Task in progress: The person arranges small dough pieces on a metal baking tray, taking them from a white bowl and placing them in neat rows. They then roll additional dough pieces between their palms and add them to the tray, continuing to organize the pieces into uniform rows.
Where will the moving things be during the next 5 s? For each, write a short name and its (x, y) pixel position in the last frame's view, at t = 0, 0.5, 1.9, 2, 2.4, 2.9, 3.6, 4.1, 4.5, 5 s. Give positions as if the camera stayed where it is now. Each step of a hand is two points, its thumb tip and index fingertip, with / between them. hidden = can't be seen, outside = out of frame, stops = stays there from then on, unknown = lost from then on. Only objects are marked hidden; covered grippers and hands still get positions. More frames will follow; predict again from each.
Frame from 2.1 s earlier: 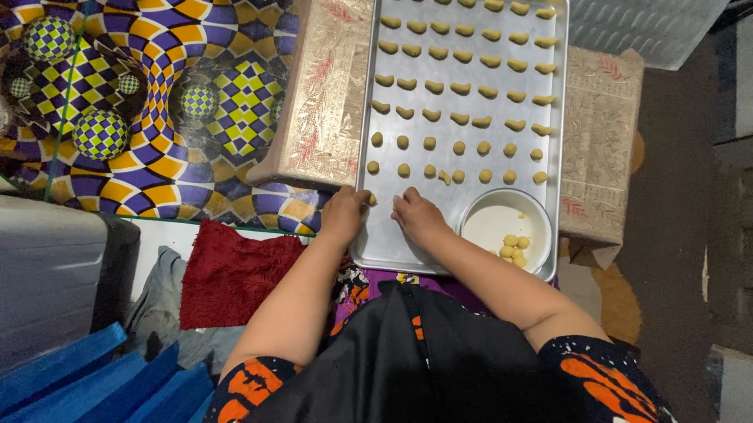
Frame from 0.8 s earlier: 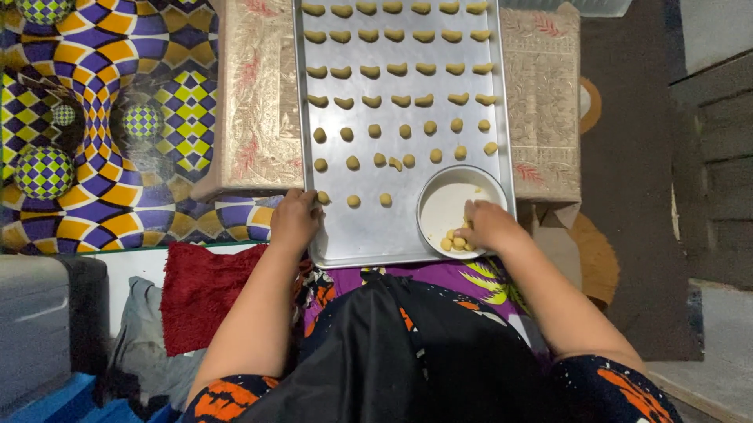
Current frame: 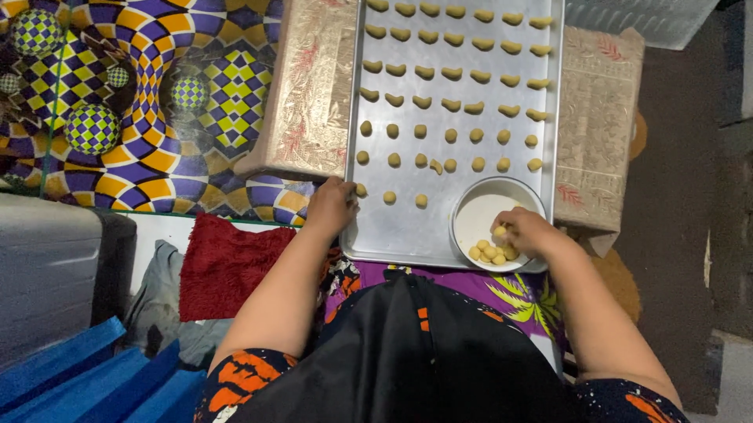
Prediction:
round dough ball: hidden (372, 228) (356, 231) stops
round dough ball: hidden hidden hidden hidden (477, 236) (424, 230) (431, 247) stops
left hand: (354, 207)/(354, 192) (352, 203)/(352, 194) (358, 195)/(363, 190) (358, 196)/(362, 189) (361, 199)/(364, 191) (364, 203)/(365, 190) (409, 220)/(410, 207) (469, 223)/(453, 211) (471, 213)/(456, 199) (465, 219)/(459, 197)
right hand: (503, 237)/(496, 229) (371, 234)/(370, 221) (482, 256)/(486, 243) (479, 262)/(477, 240) (469, 240)/(467, 217) (421, 229)/(422, 221) (474, 253)/(486, 241) (464, 248)/(476, 243) (458, 236)/(461, 233) (477, 235)/(472, 225)

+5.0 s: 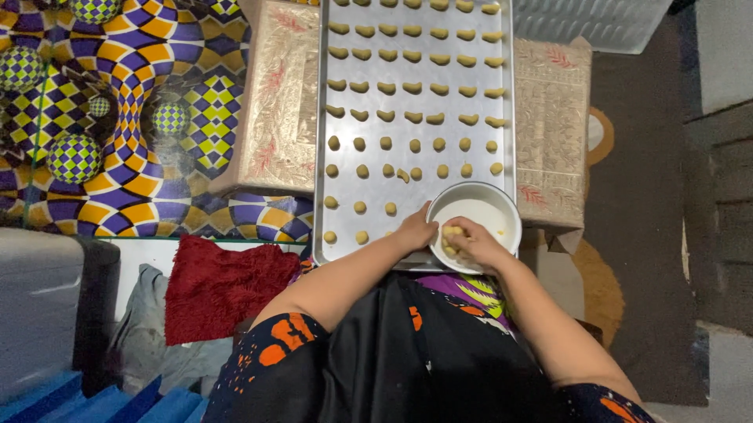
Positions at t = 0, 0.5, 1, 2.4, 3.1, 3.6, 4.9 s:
white bowl: (474, 227) (362, 170) (258, 140) stops
metal baking tray: (415, 129) (415, 129) (415, 129) (424, 142) (431, 140) stops
handful of dough balls: (452, 239) (479, 233) (454, 220) (470, 238) hidden hidden hidden
round dough ball: hidden hidden hidden hidden (448, 224) (428, 214) (424, 209)
left hand: (439, 220)/(434, 200) (333, 193)/(318, 188) (250, 176)/(232, 172) (327, 232)/(319, 215) (364, 234)/(363, 219) (363, 241)/(363, 221) (361, 245)/(363, 223)
right hand: (451, 235)/(446, 226) (488, 219)/(472, 210) (444, 222)/(449, 207) (512, 215)/(519, 216) (446, 228)/(452, 222) (427, 225)/(430, 209) (465, 231)/(474, 220)

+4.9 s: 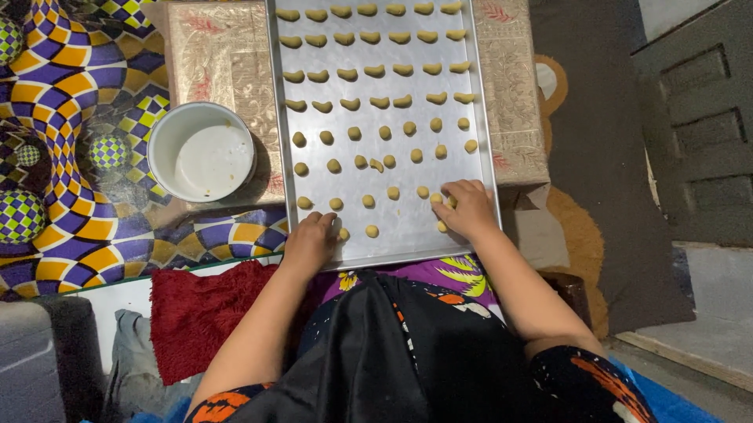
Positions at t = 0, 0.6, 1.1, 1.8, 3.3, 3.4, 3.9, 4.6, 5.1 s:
round dough ball: (442, 226) (442, 226) (442, 226) (442, 226) (442, 226) (442, 226) (423, 219) (424, 221) (399, 226)
right hand: (435, 205)/(443, 192) (451, 200)/(455, 189) (468, 185)/(471, 177) (472, 217)/(480, 206) (464, 217)/(470, 204) (465, 227)/(467, 212) (421, 228)/(427, 214) (428, 228)/(433, 212) (433, 228)/(438, 215)

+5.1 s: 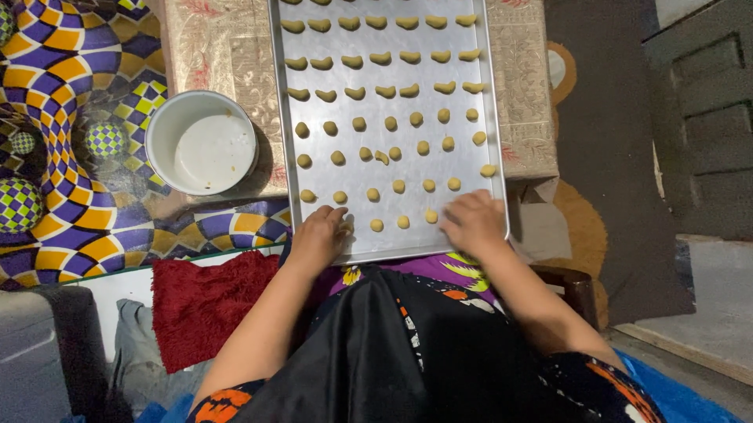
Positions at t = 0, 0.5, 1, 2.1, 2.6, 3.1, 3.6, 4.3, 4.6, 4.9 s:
crescent dough piece: (382, 156) (382, 156) (382, 156) (377, 172) (377, 162) stops
left hand: (344, 235)/(344, 212) (339, 233)/(340, 211) (332, 229)/(329, 207) (310, 224)/(305, 206) (311, 230)/(305, 212) (311, 231)/(305, 222) (304, 229)/(301, 225) (303, 219)/(299, 220) stops
right hand: (440, 224)/(446, 210) (444, 217)/(448, 205) (431, 225)/(429, 218) (382, 179)/(385, 183) (440, 199)/(439, 192) (470, 208)/(471, 203) (424, 107)/(423, 94) (408, 95)/(410, 83) (423, 88)/(426, 68) (439, 142)/(441, 138)

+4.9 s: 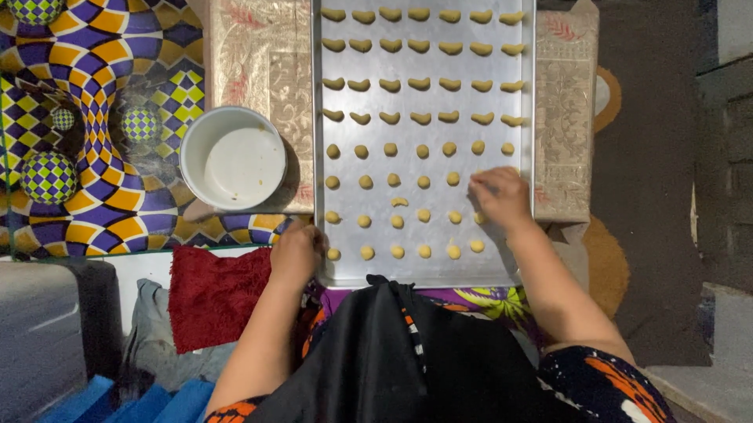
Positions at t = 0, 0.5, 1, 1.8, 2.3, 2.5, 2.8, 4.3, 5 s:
round dough ball: (333, 152) (333, 152) (333, 152) (352, 255) (366, 268) (372, 275) (373, 266) hidden hidden
left hand: (321, 249)/(318, 246) (326, 251)/(326, 246) (314, 200)/(324, 199) (350, 212)/(379, 212) (377, 232)/(399, 248) (365, 224)/(385, 251) (365, 214)/(396, 238) (298, 217)/(362, 218) (281, 220)/(355, 257)
right hand: (470, 183)/(472, 180) (449, 249)/(454, 245) (392, 178)/(387, 168) (345, 264)/(344, 252) (363, 273)/(361, 271) (369, 267)/(368, 266) (374, 262)/(368, 260) (333, 265)/(357, 194) (335, 253)/(371, 185)

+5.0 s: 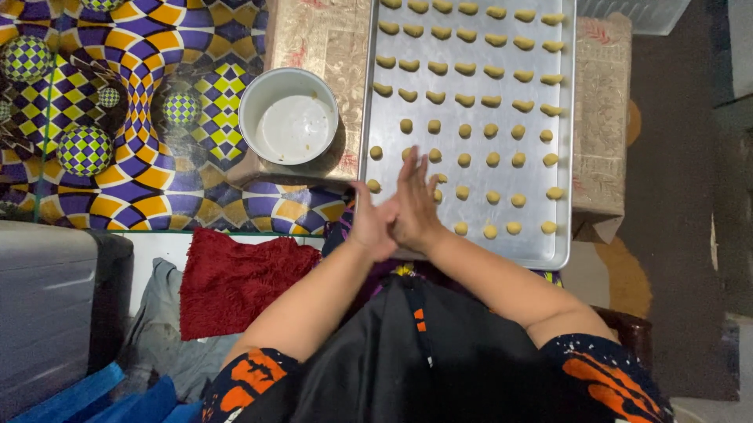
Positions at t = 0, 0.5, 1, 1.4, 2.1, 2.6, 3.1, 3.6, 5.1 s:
left hand: (340, 164)/(401, 206) (377, 211)/(393, 177) (341, 178)/(406, 174) (356, 182)/(414, 182) (410, 183)/(453, 166) (350, 184)/(418, 179) (375, 204)/(422, 204) (361, 233)/(386, 186) (376, 187)/(427, 201)
right hand: (372, 218)/(412, 156) (374, 246)/(394, 170) (367, 278)/(381, 186) (368, 246)/(400, 173) (366, 290)/(370, 210) (374, 239)/(406, 164) (374, 238)/(402, 166) (370, 259)/(386, 183) (369, 245)/(403, 171)

